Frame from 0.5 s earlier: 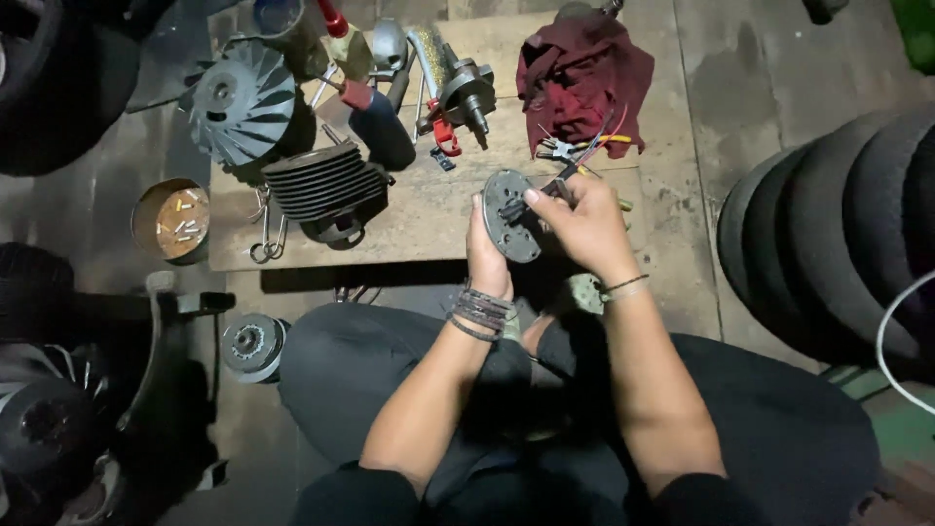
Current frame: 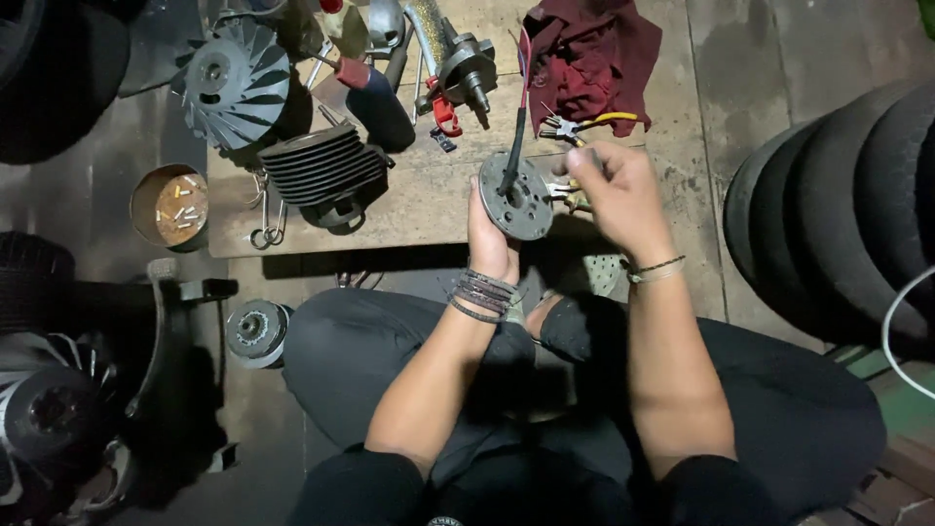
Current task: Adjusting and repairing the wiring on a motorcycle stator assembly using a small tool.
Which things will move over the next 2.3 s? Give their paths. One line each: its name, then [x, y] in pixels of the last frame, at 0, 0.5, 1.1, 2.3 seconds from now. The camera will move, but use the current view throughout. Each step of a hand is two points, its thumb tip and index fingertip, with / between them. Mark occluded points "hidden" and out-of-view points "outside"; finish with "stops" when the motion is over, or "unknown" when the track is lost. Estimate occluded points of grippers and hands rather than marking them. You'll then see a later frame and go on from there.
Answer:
left hand: [475, 178]/[502, 161] [476, 182]/[504, 168] [476, 174]/[510, 164] [498, 173]/[527, 172]
right hand: [571, 153]/[569, 174] [621, 125]/[578, 154] [562, 165]/[559, 159] [580, 152]/[571, 152]

